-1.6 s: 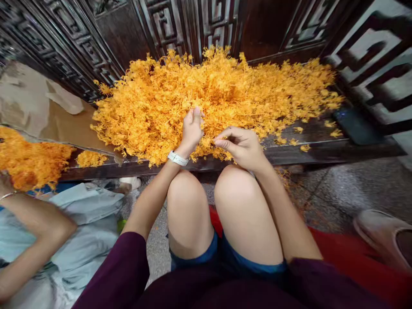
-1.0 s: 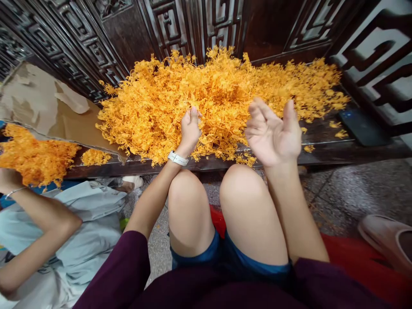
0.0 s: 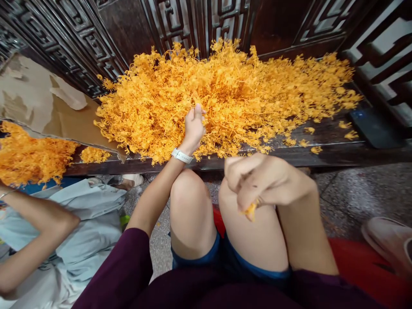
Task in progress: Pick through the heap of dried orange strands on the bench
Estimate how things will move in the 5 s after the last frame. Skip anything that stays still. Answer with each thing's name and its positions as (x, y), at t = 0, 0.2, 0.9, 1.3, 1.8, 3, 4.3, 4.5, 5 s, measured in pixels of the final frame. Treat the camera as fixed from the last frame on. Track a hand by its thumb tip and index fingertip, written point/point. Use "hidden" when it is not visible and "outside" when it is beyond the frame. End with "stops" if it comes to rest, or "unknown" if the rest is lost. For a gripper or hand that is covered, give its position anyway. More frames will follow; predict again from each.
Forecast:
thin branched orange sprig: (203, 118) (200, 121) (207, 127) (199, 118) (219, 124) (212, 115) (233, 128) (233, 129) (232, 132)
left hand: (196, 100)/(204, 115) (190, 100)/(203, 113) (201, 100)/(213, 108) (190, 97)/(206, 108) (226, 110)/(226, 112) (217, 104)/(220, 114) (233, 143)/(232, 131) (235, 136)/(232, 130) (235, 135)/(227, 144)
right hand: (240, 200)/(237, 206) (309, 131)/(267, 137) (211, 147)/(208, 147) (226, 197)/(224, 200) (232, 128)/(232, 124) (261, 165)/(256, 163) (231, 132)/(229, 130) (231, 130)/(233, 134) (231, 132)/(234, 132)

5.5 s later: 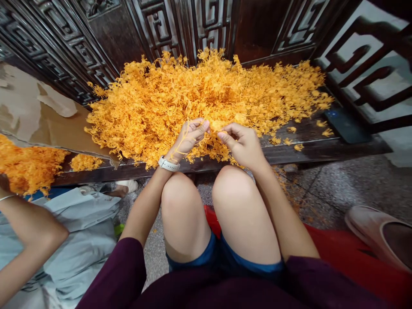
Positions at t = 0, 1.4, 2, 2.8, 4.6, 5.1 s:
thin branched orange sprig: (201, 129) (209, 134) (197, 122) (199, 121) (196, 125) (194, 123)
left hand: (212, 119)/(208, 133) (219, 120)/(214, 133) (203, 109)/(199, 121) (209, 109)/(207, 122) (206, 108)/(203, 122) (197, 101)/(195, 118)
right hand: (217, 133)/(221, 139) (220, 133)/(220, 128) (243, 222)/(241, 231) (206, 144)/(211, 147) (213, 151)/(236, 161) (222, 138)/(237, 152)

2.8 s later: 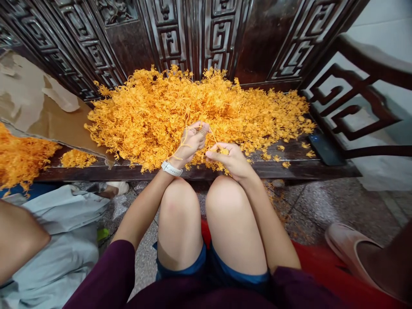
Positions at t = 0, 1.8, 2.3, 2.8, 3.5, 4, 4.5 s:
thin branched orange sprig: (201, 131) (198, 134) (196, 132) (179, 133) (193, 130) (194, 134) (189, 133)
left hand: (212, 122)/(208, 133) (208, 121)/(204, 132) (201, 113)/(197, 128) (178, 115)/(180, 127) (200, 115)/(197, 128) (201, 113)/(199, 126) unknown
right hand: (206, 153)/(210, 157) (212, 160)/(232, 171) (222, 149)/(233, 163) (257, 157)/(266, 175) (267, 138)/(252, 146) (213, 146)/(212, 154) (207, 164)/(219, 176)

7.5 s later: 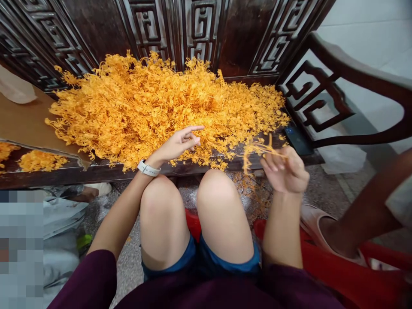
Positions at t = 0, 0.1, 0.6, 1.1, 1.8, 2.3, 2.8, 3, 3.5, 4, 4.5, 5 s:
thin branched orange sprig: (263, 150) (273, 178) (245, 185) hidden hidden hidden hidden hidden hidden hidden hidden hidden
long flowering orange sprig: hidden hidden hidden (228, 122) (245, 49) outside (205, 24) (222, 36) (226, 113) (218, 101) (202, 100) (227, 117)
left hand: (201, 141)/(205, 128) (198, 140)/(202, 135) (205, 134)/(208, 134) (223, 122)/(224, 125) (231, 61)/(223, 72) (163, 26)/(167, 31) unknown
right hand: (282, 158)/(279, 160) (287, 177)/(285, 179) (242, 191)/(244, 190) (233, 128)/(235, 123) (201, 111)/(208, 101) (201, 112)/(203, 99) (203, 118)/(212, 112) (221, 117)/(227, 113) (246, 102)/(240, 106) (232, 107)/(232, 113) (247, 129)/(236, 129) (251, 105)/(239, 113)

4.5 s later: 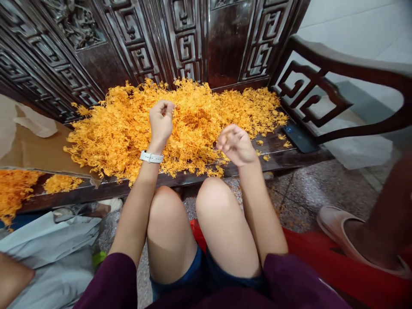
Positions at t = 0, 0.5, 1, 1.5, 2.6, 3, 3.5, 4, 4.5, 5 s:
long flowering orange sprig: (190, 116) (213, 127) (199, 127) (197, 119) (190, 122) (211, 134) (210, 137) (202, 131) (206, 133) (215, 139)
left hand: (173, 100)/(174, 110) (207, 123)/(205, 126) (183, 113)/(185, 117) (187, 112)/(188, 115) (180, 115)/(182, 117) (204, 127)/(204, 130) (201, 129)/(203, 134) (194, 124)/(199, 127) (199, 127)/(201, 130) (204, 128)/(204, 132)
right hand: (229, 138)/(221, 139) (231, 115)/(225, 122) (212, 150)/(215, 159) (248, 115)/(225, 123) (244, 192)/(237, 188) (235, 122)/(222, 127) (216, 135)/(218, 137) (222, 197)/(220, 197) (257, 119)/(246, 124) (231, 127)/(228, 128)

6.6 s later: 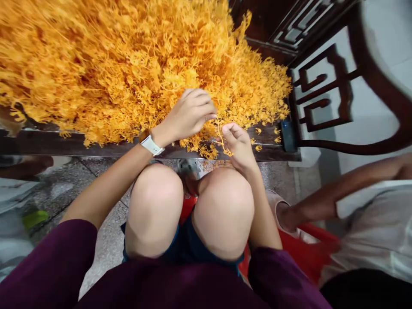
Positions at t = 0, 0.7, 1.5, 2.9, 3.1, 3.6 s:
long flowering orange sprig: (220, 135) (216, 121) (212, 134) (235, 111) (229, 114) (209, 82)
left hand: (216, 116)/(215, 119) (205, 109)/(207, 117) (205, 129)/(195, 133) (216, 103)/(218, 110) (206, 102)/(212, 110) (205, 70)/(205, 82)
right hand: (222, 124)/(223, 132) (219, 117)/(219, 122) (219, 124)/(219, 130) (291, 110)/(257, 115) (248, 119)/(237, 120) (209, 240)/(200, 245)

